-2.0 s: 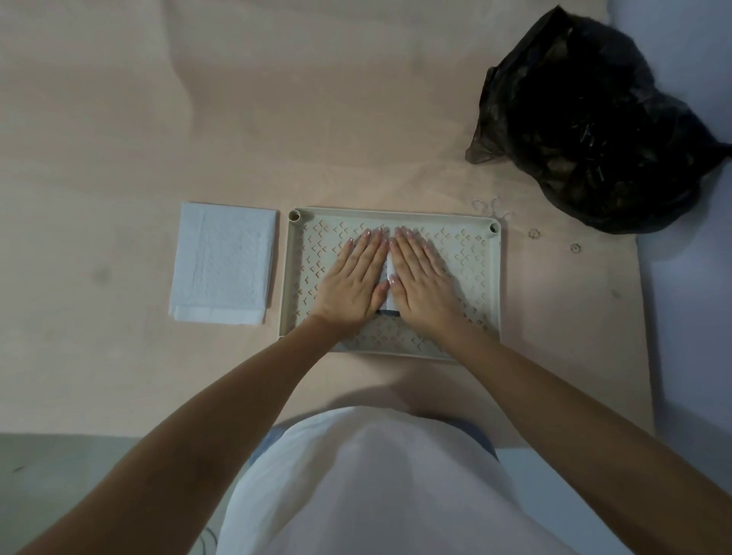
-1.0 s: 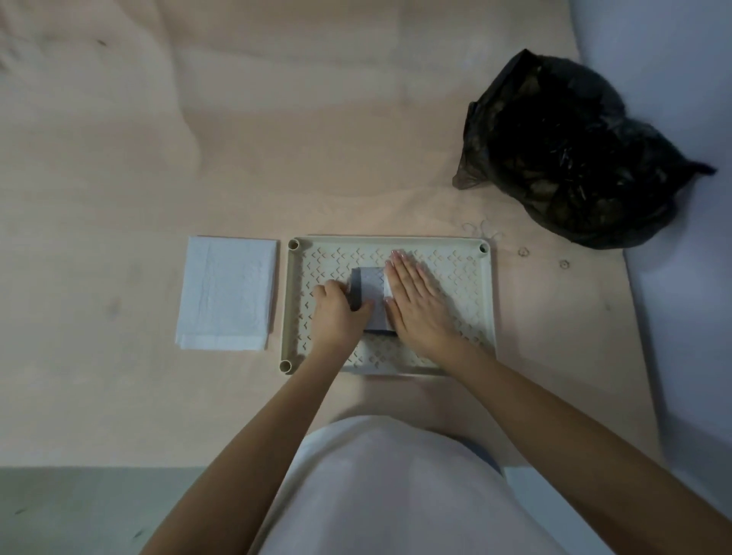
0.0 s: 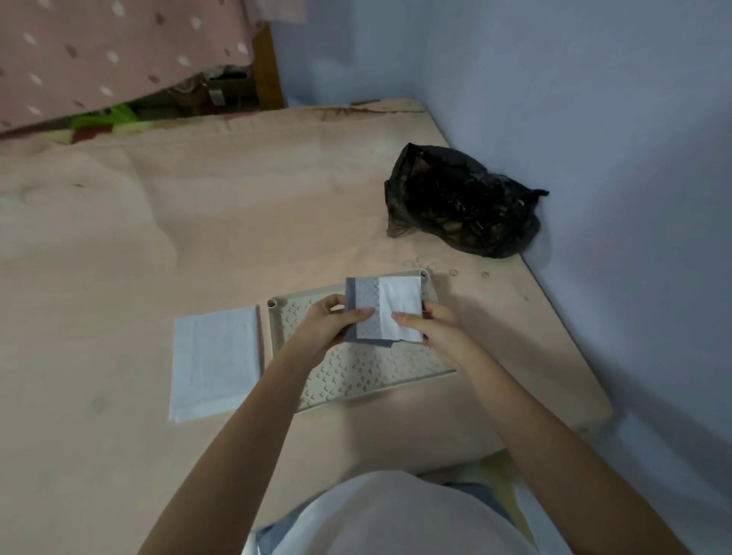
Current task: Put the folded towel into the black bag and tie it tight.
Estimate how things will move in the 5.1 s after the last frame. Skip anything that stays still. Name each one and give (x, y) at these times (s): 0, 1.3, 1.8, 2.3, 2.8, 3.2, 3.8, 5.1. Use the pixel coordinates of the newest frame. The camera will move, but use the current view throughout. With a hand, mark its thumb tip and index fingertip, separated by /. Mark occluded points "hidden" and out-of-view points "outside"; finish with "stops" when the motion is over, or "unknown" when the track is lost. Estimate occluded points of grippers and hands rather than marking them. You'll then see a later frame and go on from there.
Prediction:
small folded gray and white towel: (383, 309) (460, 216) (452, 215) (451, 216) (448, 222) (448, 222) (448, 222) hidden
black plastic bag: (461, 203) (461, 203) (461, 203) (461, 203) (461, 203) (461, 203) (464, 204) (490, 166)
left hand: (372, 311)/(362, 304) (446, 210)/(445, 192) (448, 214)/(444, 197) (456, 233)/(453, 200) (456, 229)/(451, 200) (403, 187)/(383, 181) (421, 227)/(417, 229) (403, 109)/(395, 105)
right hand: (391, 317)/(396, 307) (477, 216)/(485, 204) (472, 213)/(475, 209) (459, 204)/(461, 202) (456, 209)/(460, 205) (521, 221)/(526, 191) (508, 243)/(512, 249) (651, 100)/(669, 103)

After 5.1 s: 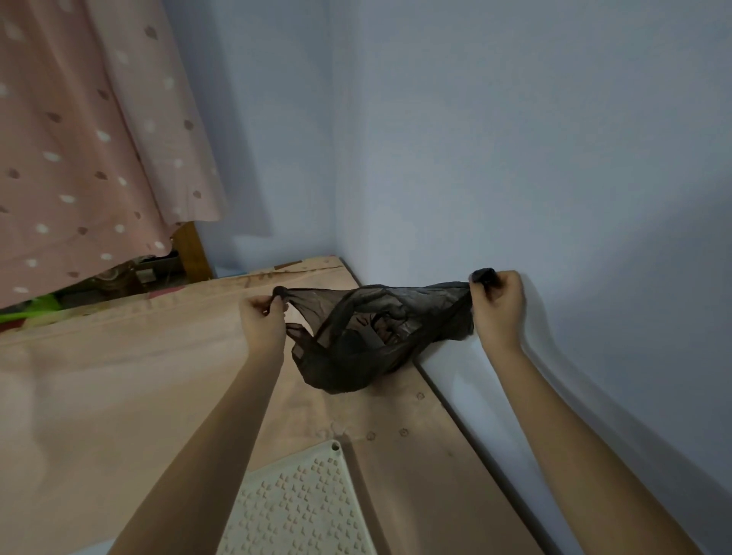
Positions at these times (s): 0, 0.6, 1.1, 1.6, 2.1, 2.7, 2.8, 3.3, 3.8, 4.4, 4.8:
black plastic bag: (368, 335) (364, 342) (371, 369) (374, 377) (378, 377) (380, 374) (380, 372) (380, 370) (382, 378) (379, 357) (382, 352)
left hand: (278, 300)/(271, 297) (314, 287)/(321, 295) (373, 325)/(385, 330) (374, 342)/(370, 331) (368, 329)/(374, 347) (373, 334)/(383, 351) (372, 334)/(382, 348) (379, 362)/(389, 373) (377, 345)/(375, 346) (325, 351)/(319, 352) (291, 350)/(287, 350)
right hand: (472, 278)/(484, 280) (430, 278)/(434, 279) (394, 319)/(386, 305) (384, 349)/(375, 345) (382, 335)/(367, 342) (383, 336)/(376, 348) (382, 337)/(377, 347) (381, 348)/(381, 360) (387, 345)/(381, 342) (440, 350)/(432, 353) (462, 370)/(454, 371)

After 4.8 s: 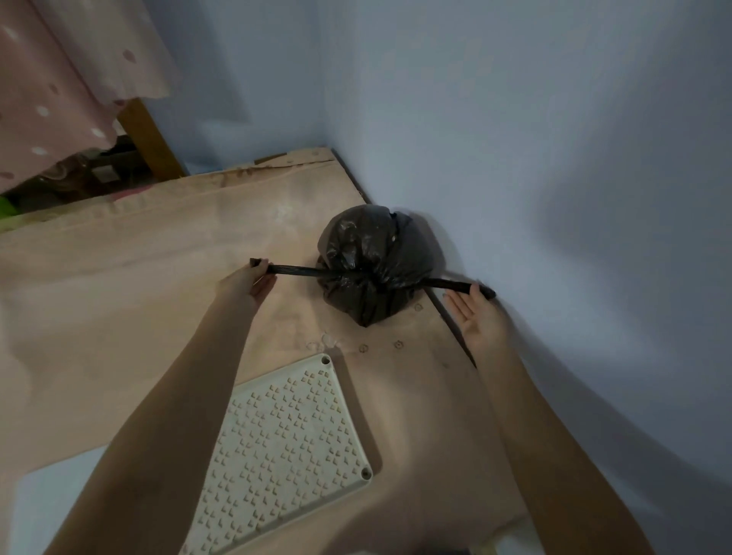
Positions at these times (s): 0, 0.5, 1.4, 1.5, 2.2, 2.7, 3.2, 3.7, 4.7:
left hand: (270, 263)/(265, 263) (271, 268)/(266, 272) (363, 270)/(365, 254) (363, 270)/(365, 254) (359, 275)/(362, 257) (358, 275)/(362, 258) (350, 257)/(355, 237) (348, 320)/(361, 287) (332, 320)/(330, 307)
right hand: (467, 285)/(458, 287) (463, 286)/(445, 291) (380, 270)/(382, 252) (380, 269)/(381, 252) (379, 273)/(379, 257) (378, 276)/(379, 258) (390, 266)/(386, 245) (388, 326)/(387, 293) (366, 312)/(379, 286)

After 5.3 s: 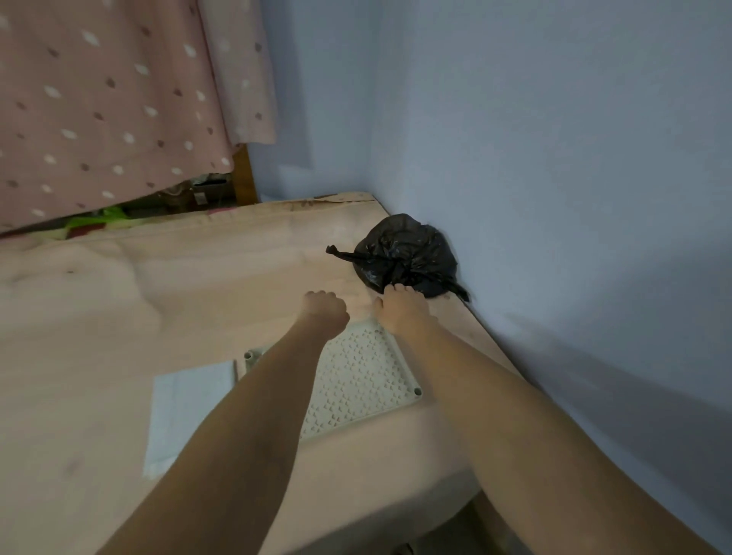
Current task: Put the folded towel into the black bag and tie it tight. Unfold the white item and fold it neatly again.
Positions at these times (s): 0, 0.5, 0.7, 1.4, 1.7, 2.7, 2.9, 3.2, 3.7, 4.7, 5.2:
white pad with dark gray center: (186, 412) (186, 412) (186, 412) (186, 412) (204, 411) (133, 463) (72, 527) outside outside outside outside
left hand: (340, 303)/(331, 307) (250, 296)/(243, 297) (209, 321)/(201, 323) (147, 437)/(141, 433) (143, 435)/(132, 432) (74, 478)/(70, 475) outside outside outside outside outside
right hand: (380, 295)/(390, 290) (291, 282)/(305, 274) (254, 302)/(267, 292) (206, 414)/(220, 401) (209, 414)/(229, 395) (138, 440)/(151, 432) (73, 496)/(84, 478) outside/(3, 547) outside outside outside

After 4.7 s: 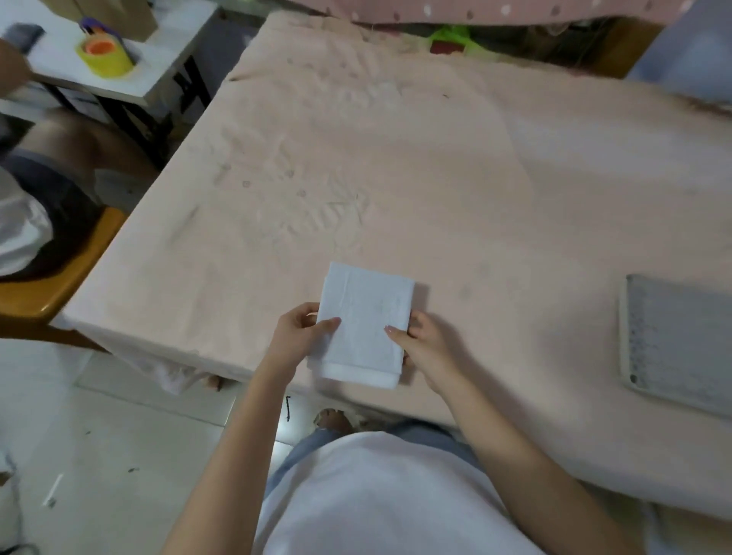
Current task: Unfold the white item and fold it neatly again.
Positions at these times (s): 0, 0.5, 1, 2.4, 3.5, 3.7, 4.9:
white pad with dark gray center: (363, 325) (357, 327) (362, 335) (361, 337) (371, 306) (371, 310) (370, 304)
left hand: (336, 321)/(335, 313) (321, 313)/(322, 308) (328, 322)/(320, 317) (328, 344)/(333, 331) (354, 231)/(350, 225) (359, 232)/(354, 221) (354, 253)/(361, 242)
right hand: (386, 328)/(393, 318) (374, 327)/(382, 320) (385, 337)/(394, 330) (370, 365)/(382, 328) (405, 238)/(423, 245) (404, 242)/(420, 246) (396, 263)/(402, 246)

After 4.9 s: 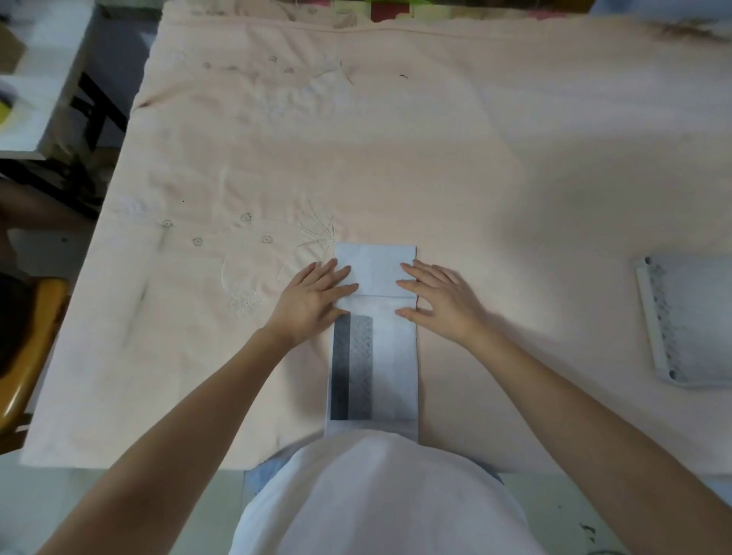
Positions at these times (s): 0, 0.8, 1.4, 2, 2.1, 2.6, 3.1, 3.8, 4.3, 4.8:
white pad with dark gray center: (374, 341) (377, 305) (376, 307) (378, 309) (379, 309) (379, 314) (379, 324) (445, 342) (476, 320) (461, 319)
left hand: (348, 306)/(352, 286) (356, 209)/(345, 202) (355, 212)/(332, 204) (401, 243)/(362, 219) (401, 247)/(361, 221) (359, 236)/(353, 217) (407, 228)/(372, 209) (525, 232)/(506, 195) (574, 259)/(561, 259) (508, 284)/(488, 255)
right hand: (399, 308)/(399, 281) (402, 218)/(416, 216) (403, 214)/(411, 216) (376, 314)/(402, 320) (372, 321)/(395, 326) (375, 346)/(389, 355) (410, 340)/(413, 348) (561, 349)/(558, 351) (607, 364)/(612, 351) (528, 296)/(532, 272)

